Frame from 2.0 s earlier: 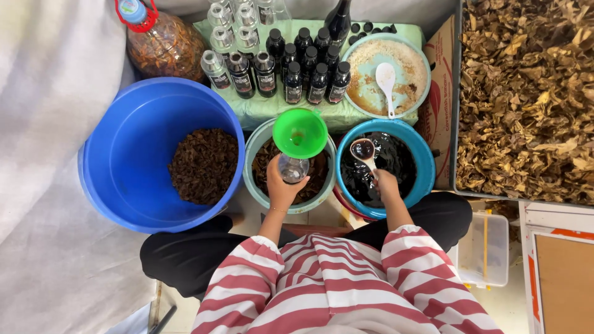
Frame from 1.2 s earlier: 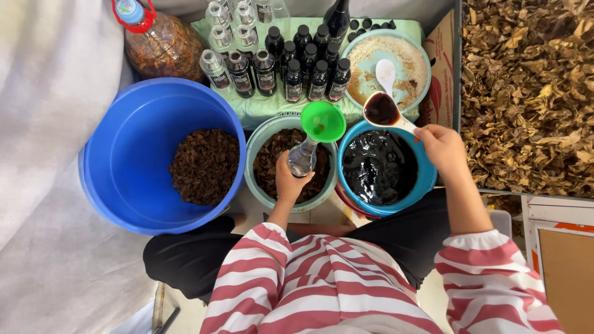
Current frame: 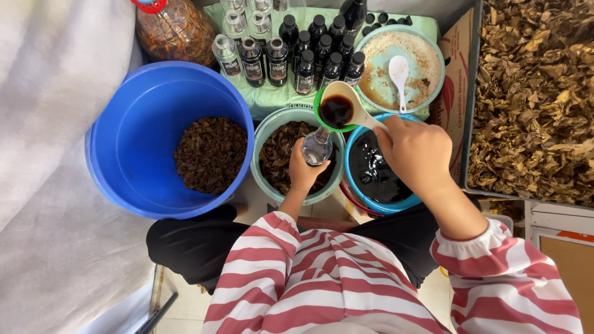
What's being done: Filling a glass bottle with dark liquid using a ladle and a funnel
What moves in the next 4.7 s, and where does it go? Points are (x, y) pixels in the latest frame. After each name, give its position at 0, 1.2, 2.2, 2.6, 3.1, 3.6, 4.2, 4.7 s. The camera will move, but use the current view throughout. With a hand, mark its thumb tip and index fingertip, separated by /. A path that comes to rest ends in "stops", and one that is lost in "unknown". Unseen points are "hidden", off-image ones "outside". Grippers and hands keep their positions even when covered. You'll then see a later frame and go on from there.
green plastic funnel: (332, 113) (324, 104) (322, 104) (323, 104) (332, 104) (328, 108) (327, 113) (327, 108)
cream plastic ladle: (344, 107) (392, 159) (390, 155) (394, 135) (393, 95) (353, 99) (338, 104) (354, 86)
right hand: (383, 127)/(395, 133) (398, 179)/(402, 176) (393, 172)/(392, 174) (407, 156)/(406, 158) (430, 111)/(431, 124) (394, 111)/(405, 111) (377, 123)/(388, 126) (391, 117)/(402, 114)

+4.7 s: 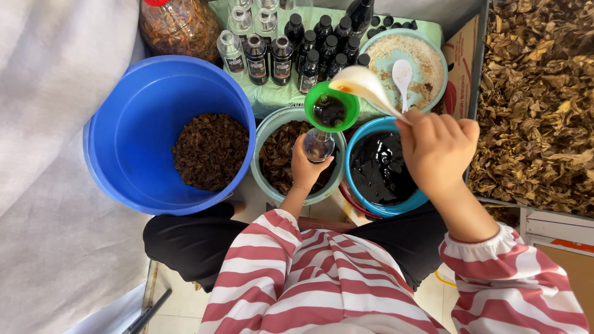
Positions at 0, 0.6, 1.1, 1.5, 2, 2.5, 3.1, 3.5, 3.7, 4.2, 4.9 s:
green plastic funnel: (331, 108) (328, 110) (324, 111) (324, 110) (332, 109) (343, 107) (341, 112) (336, 116) (337, 117) (335, 109) (326, 111)
cream plastic ladle: (362, 87) (382, 163) (388, 170) (384, 153) (402, 124) (398, 92) (355, 105) (348, 108) (347, 107) (380, 86) (396, 170)
right hand: (398, 119)/(409, 117) (392, 180)/(396, 176) (390, 183)/(392, 185) (397, 166)/(393, 172) (426, 137)/(426, 146) (443, 93)/(454, 121) (391, 112)/(406, 110) (384, 121)/(402, 123) (386, 123)/(397, 123) (405, 112)/(419, 111) (400, 186)/(407, 181)

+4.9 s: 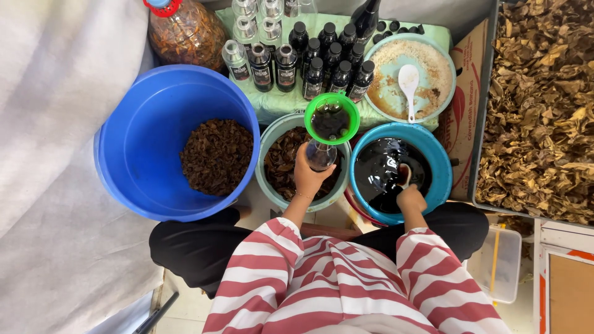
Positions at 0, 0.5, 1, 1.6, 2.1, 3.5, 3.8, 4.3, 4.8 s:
clear glass bottle: (321, 155) (320, 156) (323, 156) (330, 156) (333, 156) (325, 157) (327, 157) (326, 157) (333, 157)
green plastic funnel: (331, 119) (333, 119) (338, 118) (354, 119) (352, 123) (342, 120) (345, 120) (347, 120) (359, 120)
cream plastic ladle: (404, 176) (385, 163) (409, 134) (399, 110) (368, 115) (404, 168) (377, 168) (404, 139) (424, 102)
left hand: (335, 166)/(307, 142) (335, 166)/(307, 143) (334, 170)/(309, 146) (341, 170)/(317, 146) (343, 171)/(319, 146) (338, 169)/(312, 146) (338, 169)/(311, 145) (338, 170)/(311, 146) (343, 172)/(319, 148)
right hand: (408, 193)/(415, 188) (401, 173)/(398, 180) (433, 144)/(434, 151) (442, 102)/(461, 126) (404, 120)/(426, 117) (414, 183)/(418, 181) (388, 180)/(391, 185) (426, 152)/(425, 161) (472, 98)/(481, 123)

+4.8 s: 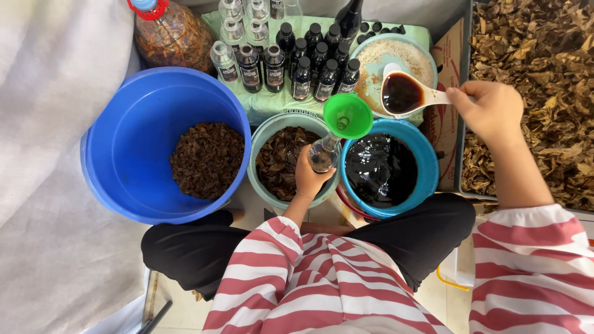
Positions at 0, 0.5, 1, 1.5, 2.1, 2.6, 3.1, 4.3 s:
green plastic funnel: (347, 116) (345, 119) (348, 119) (343, 116) (337, 116) (335, 117) (338, 117) (341, 117)
cream plastic ladle: (408, 95) (368, 102) (367, 97) (358, 102) (394, 155) (372, 165) (392, 139) (355, 109)
right hand: (453, 88)/(463, 112) (406, 100)/(429, 105) (405, 100)/(433, 107) (392, 122)/(419, 123) (404, 175)/(408, 173) (378, 180)/(381, 183) (411, 153)/(415, 161) (390, 113)/(419, 119)

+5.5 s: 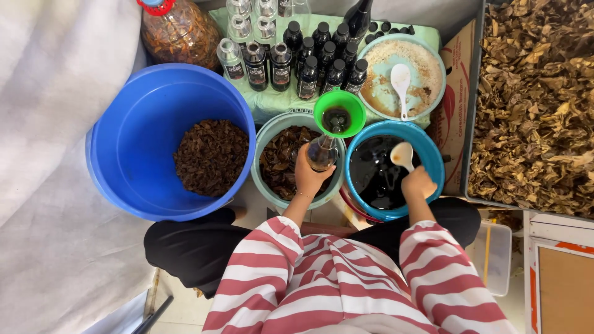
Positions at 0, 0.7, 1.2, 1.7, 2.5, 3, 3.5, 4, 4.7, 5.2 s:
green plastic funnel: (340, 114) (338, 113) (340, 113) (345, 112) (344, 116) (340, 112) (328, 116) (320, 116) (324, 109) (327, 103)
cream plastic ladle: (403, 156) (373, 159) (403, 116) (380, 95) (350, 107) (388, 79) (386, 155) (389, 164) (384, 155) (408, 106)
right hand: (415, 175)/(418, 173) (387, 176)/(387, 178) (440, 120)/(439, 133) (423, 83)/(435, 103) (385, 112)/(408, 115) (410, 102)/(433, 107) (390, 177)/(391, 176) (391, 183)/(394, 183) (397, 174)/(396, 179) (439, 121)/(440, 131)

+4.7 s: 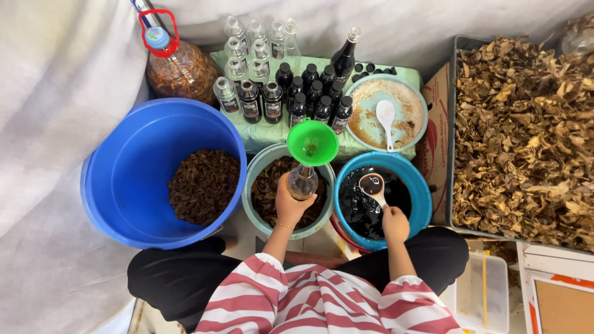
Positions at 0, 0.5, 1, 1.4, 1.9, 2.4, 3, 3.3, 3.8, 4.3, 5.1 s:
clear glass bottle: (303, 181) (304, 179) (313, 178) (313, 176) (312, 175) (312, 175) (308, 175) (306, 176) (307, 176) (311, 177) (315, 177)
green plastic funnel: (312, 143) (315, 138) (328, 136) (326, 135) (326, 136) (325, 132) (319, 133) (314, 134) (319, 135) (325, 136) (328, 139)
cream plastic ladle: (373, 186) (390, 141) (353, 127) (334, 134) (328, 130) (367, 105) (393, 197) (369, 195) (384, 179) (396, 132) (335, 136)
left hand: (315, 194)/(291, 173) (315, 195)/(293, 173) (324, 193)/(301, 170) (324, 191)/(301, 168) (324, 190)/(301, 167) (324, 189)/(299, 166) (320, 188)/(297, 166) (318, 189)/(295, 168) (319, 190)/(297, 169) (321, 193)/(303, 171) (325, 192)/(302, 167)
right hand: (386, 205)/(385, 211) (419, 155)/(421, 165) (392, 138)/(405, 144) (370, 146)/(390, 146) (362, 143)/(381, 149) (389, 134)/(408, 137) (396, 215)/(403, 214) (376, 211)/(379, 212) (404, 193)/(405, 203) (435, 136)/(442, 163) (370, 147)/(395, 143)

